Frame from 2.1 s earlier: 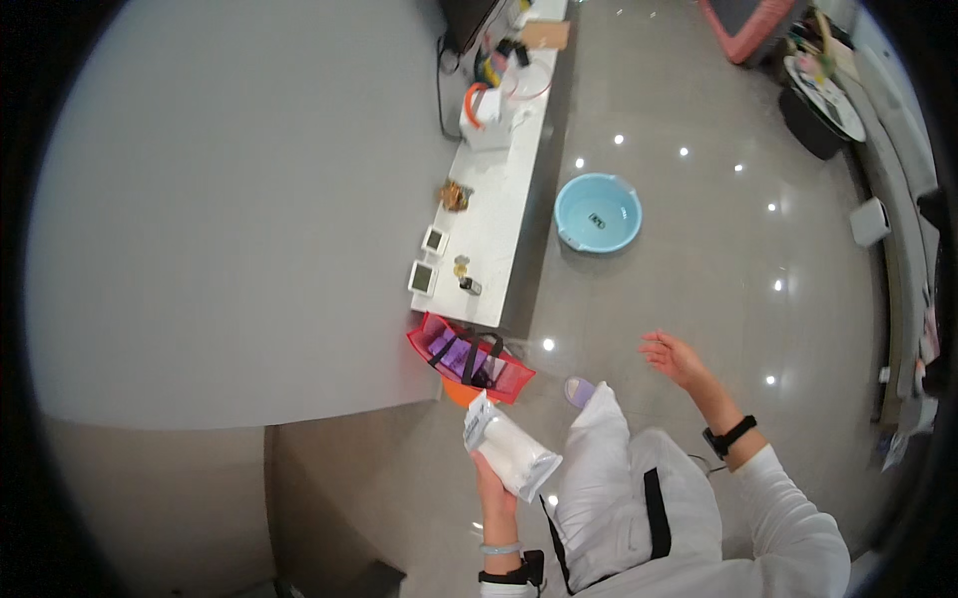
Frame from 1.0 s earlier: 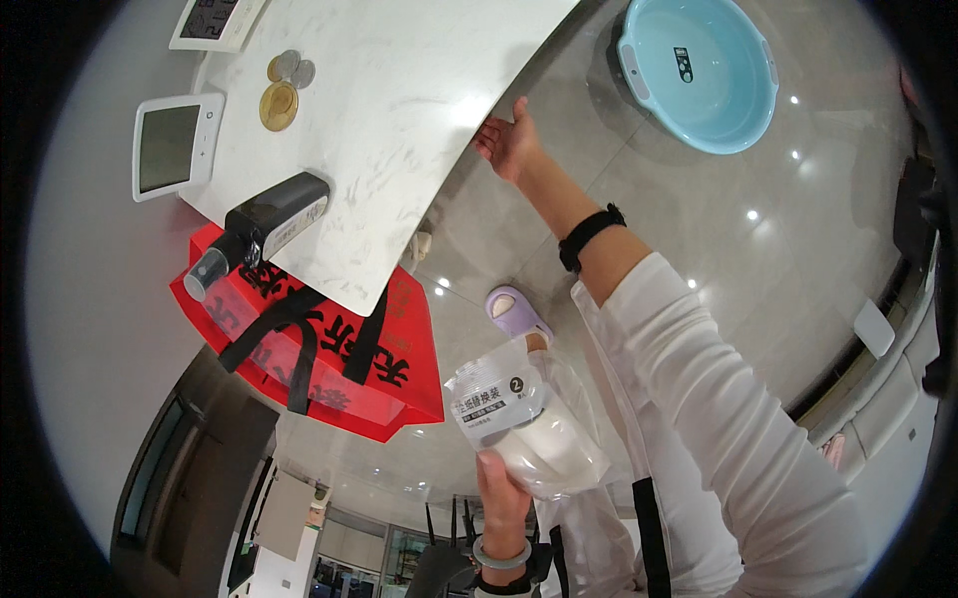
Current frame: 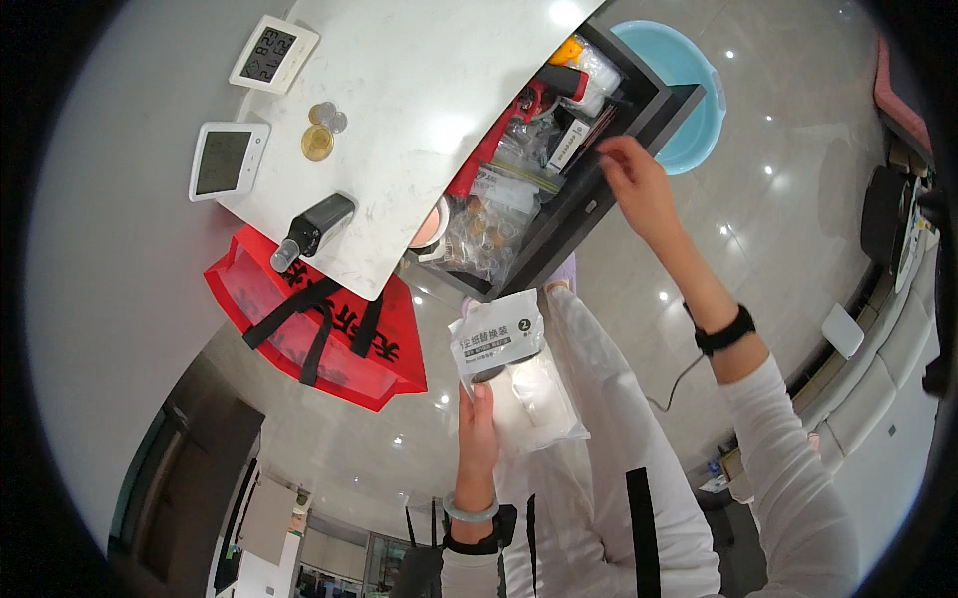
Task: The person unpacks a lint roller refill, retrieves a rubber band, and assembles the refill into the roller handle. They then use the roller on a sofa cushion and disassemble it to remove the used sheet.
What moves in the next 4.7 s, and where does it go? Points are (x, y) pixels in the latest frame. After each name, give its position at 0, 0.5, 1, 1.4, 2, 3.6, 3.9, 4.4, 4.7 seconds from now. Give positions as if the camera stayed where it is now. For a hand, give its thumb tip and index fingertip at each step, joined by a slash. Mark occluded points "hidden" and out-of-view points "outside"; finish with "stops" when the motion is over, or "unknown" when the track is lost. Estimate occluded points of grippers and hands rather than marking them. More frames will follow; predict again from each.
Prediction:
plastic refill package: (516, 371) (525, 371) (530, 375) (522, 357) (521, 356) (554, 401) (565, 391) (465, 349) (487, 366)
gray-handled scissors: hidden hidden (563, 160) (629, 217) (693, 260) (656, 416) (662, 405) (594, 201) (551, 132)
left hand: (474, 384)/(482, 364) (494, 381)/(491, 356) (501, 385)/(497, 354) (493, 377)/(487, 341) (486, 382)/(474, 331) (521, 426)/(512, 365) (536, 413)/(527, 352) (435, 369)/(430, 333) (433, 378)/(458, 349)
right hand: (605, 164)/(604, 149) (554, 134)/(545, 116) (577, 175)/(586, 166) (657, 216)/(660, 214) (714, 311)/(662, 235) (650, 465)/(659, 398) (653, 452)/(664, 384) (642, 228)/(621, 193) (588, 138)/(556, 127)

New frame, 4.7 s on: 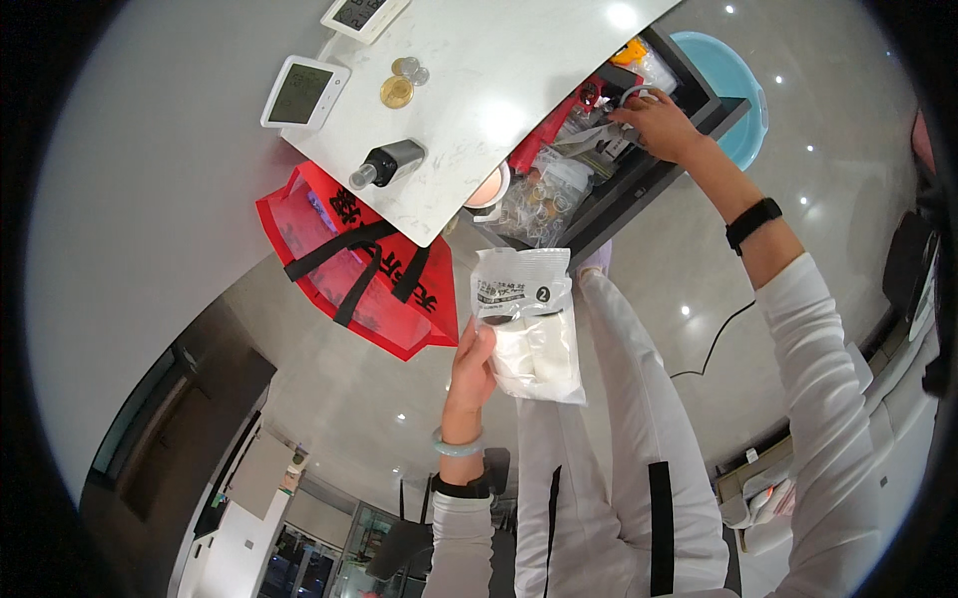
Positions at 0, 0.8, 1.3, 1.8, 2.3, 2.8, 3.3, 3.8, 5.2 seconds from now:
plastic refill package: (527, 324) (570, 334) (586, 327) (601, 336) (618, 306) (588, 266) (555, 297) (487, 363) (353, 545)
white lint roller refill roll: hidden hidden hidden (654, 207) (615, 134) (719, 224) (620, 165) (614, 259) (334, 551)
dark gray drawer: (614, 157) (614, 157) (614, 157) (614, 157) (619, 165) (593, 145) (540, 136) hidden hidden
left hand: (474, 327)/(500, 306) (529, 305)/(547, 295) (568, 318)/(556, 290) (586, 349)/(573, 313) (610, 329)/(598, 297) (576, 286)/(558, 258) (547, 318)/(520, 297) (462, 402)/(463, 367) (357, 563)/(358, 558)
right hand: (642, 131)/(615, 116) (617, 302)/(596, 282) (617, 332)/(590, 318) (689, 164)/(665, 164) (627, 104)/(633, 116) (703, 164)/(691, 168) (574, 121)/(556, 107) (567, 224)/(539, 202) (338, 555)/(339, 542)

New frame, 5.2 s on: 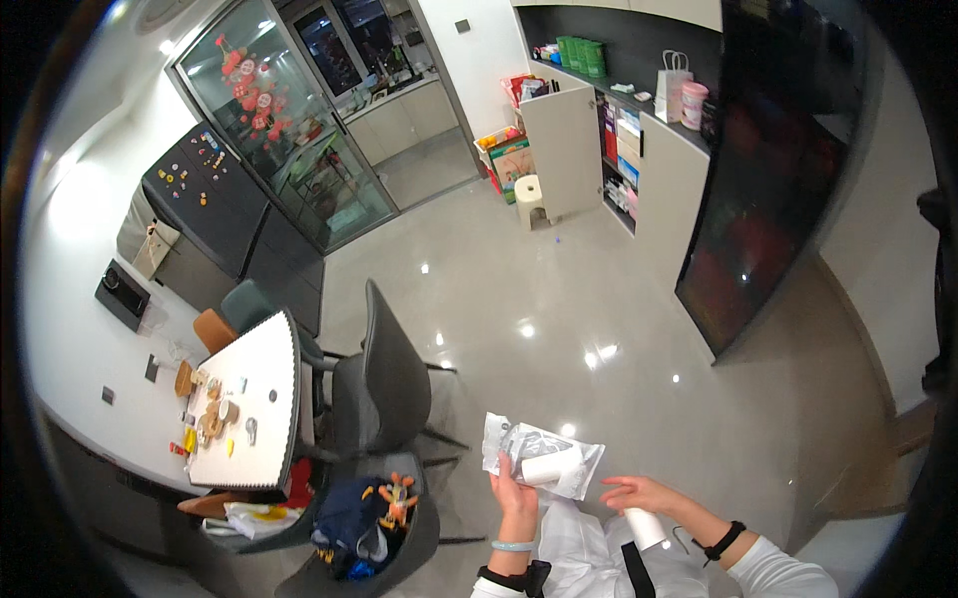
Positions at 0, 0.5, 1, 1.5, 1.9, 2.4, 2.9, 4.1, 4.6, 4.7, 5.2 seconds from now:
plastic refill package: (542, 457) (566, 268) (584, 200) (605, 193) (621, 200) (621, 195) (621, 195) hidden hidden hidden hidden
white lint roller refill roll: (644, 526) (596, 307) (597, 221) (606, 207) (631, 194) (617, 201) (615, 222) (544, 337) (844, 337) (894, 355) hidden
beige cabinet door: (563, 152) (563, 152) (563, 152) (563, 152) (563, 152) (556, 148) (578, 128) (651, 169) hidden hidden hidden
left hand: (507, 453)/(504, 445) (541, 247)/(547, 246) (570, 181)/(572, 187) (598, 187)/(598, 187) (584, 189)/(585, 191) (518, 147)/(513, 141) (568, 175)/(562, 167) (644, 157)/(645, 162) (829, 301)/(832, 334) (893, 336)/(891, 366) unknown
right hand: (610, 503)/(604, 484) (584, 279)/(580, 289) (594, 207)/(591, 215) (611, 197)/(604, 200) (638, 191)/(635, 189) (622, 190)/(621, 194) (621, 214)/(617, 219) (558, 361)/(561, 357) (868, 376)/(866, 373) (913, 381)/(912, 383) unknown

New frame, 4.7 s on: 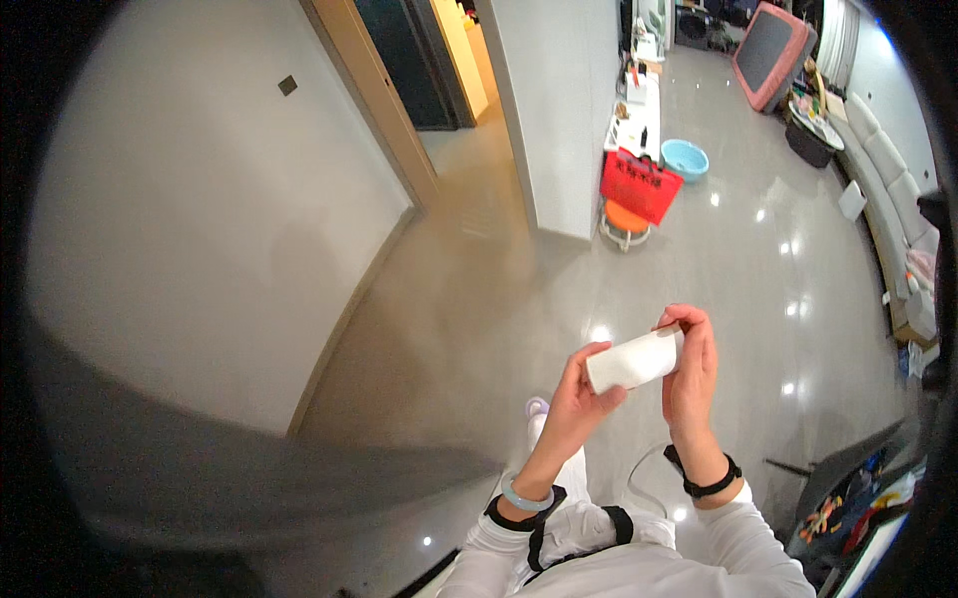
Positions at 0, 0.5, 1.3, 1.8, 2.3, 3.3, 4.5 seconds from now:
white lint roller refill roll: (635, 360) (489, 115) (431, 66) (456, 52) (491, 34) (545, 52) (550, 44)
gray roller end cap: hidden hidden hidden hidden hidden (575, 76) (556, 43)
left hand: (602, 372)/(605, 341) (471, 133)/(495, 133) (429, 63)/(438, 68) (453, 48)/(461, 50) (489, 32)/(496, 34) (545, 49)/(547, 55) (550, 43)/(553, 47)
right hand: (696, 314)/(669, 302) (472, 116)/(485, 104) (435, 57)/(436, 59) (490, 46)/(492, 49) (512, 30)/(514, 32) (573, 76)/(578, 76) (556, 42)/(557, 44)

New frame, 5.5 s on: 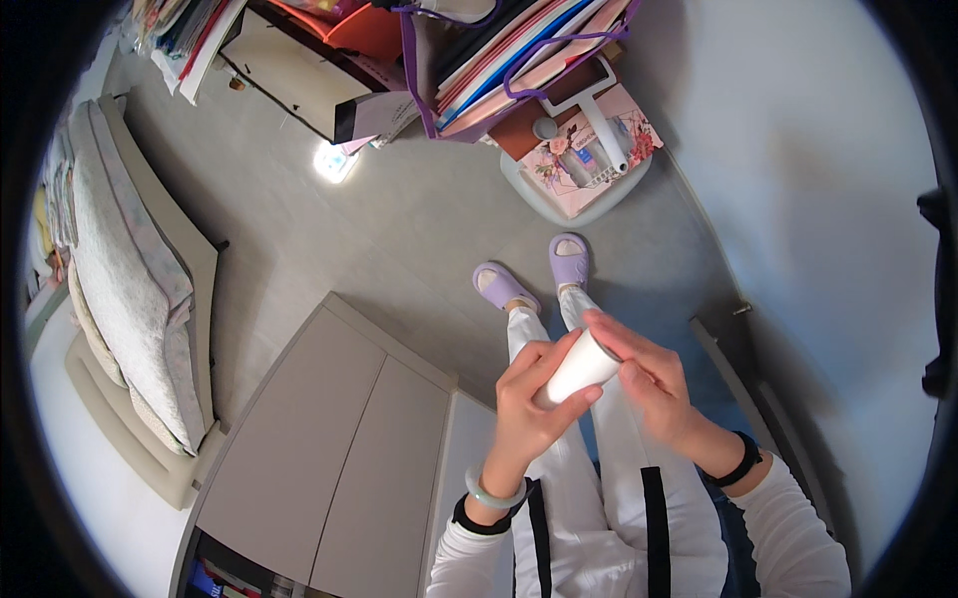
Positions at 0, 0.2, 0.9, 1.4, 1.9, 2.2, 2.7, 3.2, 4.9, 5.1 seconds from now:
white lint roller refill roll: (578, 369) (617, 304) (664, 233) (653, 260) (611, 286) (593, 302) (603, 324) (624, 312) (620, 301) (619, 303)
gray roller end cap: (606, 344) (643, 285) (701, 221) (705, 242) (669, 271) hidden hidden hidden hidden hidden
gray roller end cap: (545, 129) (545, 129) (542, 146) (592, 276) (548, 303) (528, 305) (542, 304) (565, 312) (566, 286) (565, 289)
left hand: (602, 388)/(579, 332) (630, 319)/(611, 280) (559, 162)/(542, 135) (604, 305)/(580, 241) (565, 325)/(539, 281) (533, 317)/(520, 280) (532, 317)/(541, 286) (555, 324)/(559, 292) (556, 307)/(555, 282) (558, 311)/(556, 282)
right hand: (620, 367)/(597, 325) (642, 306)/(635, 267) (707, 223)/(691, 207) (691, 255)/(694, 218) (657, 283)/(657, 241) (632, 308)/(639, 260) (596, 338)/(626, 303) (626, 311)/(636, 295) stops

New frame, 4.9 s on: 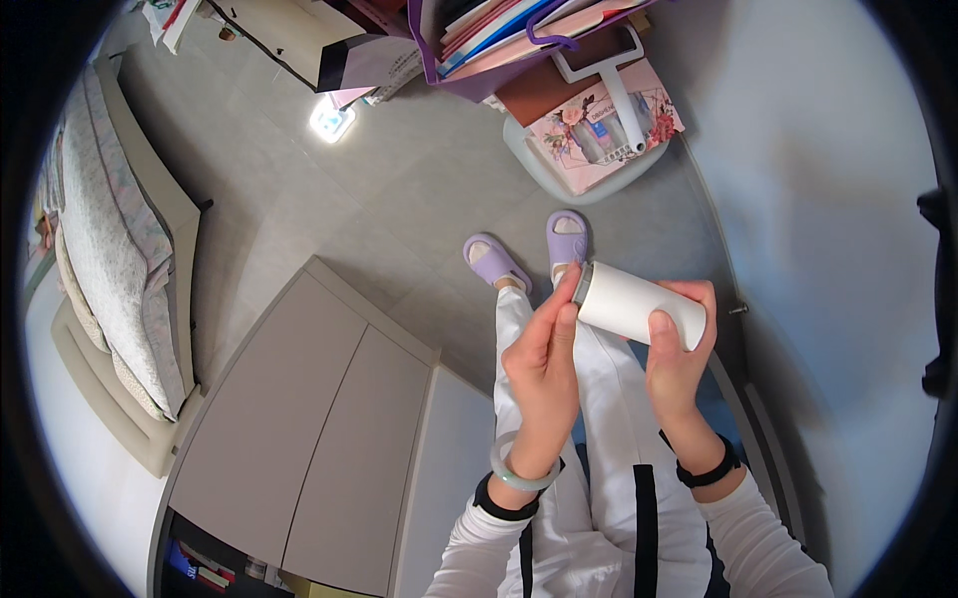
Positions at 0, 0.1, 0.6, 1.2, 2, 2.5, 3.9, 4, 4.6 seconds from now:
white lint roller refill roll: (641, 306) (640, 309) (629, 295) (509, 238) (629, 421) outside outside outside outside
gray roller end cap: (582, 284) (581, 289) (568, 281) (527, 221) (665, 385) outside outside hidden hidden
white lint roller handle: (612, 79) (612, 79) (612, 79) (608, 73) (737, 503) hidden outside outside outside
left hand: (565, 306)/(565, 275) (568, 312)/(568, 276) (563, 303)/(562, 267) (461, 233)/(501, 226) (567, 446)/(612, 380) outside outside outside outside
right hand: (646, 315)/(665, 293) (646, 317)/(662, 293) (636, 295)/(646, 280) (594, 99)/(607, 98) (715, 476)/(785, 414) outside outside outside outside

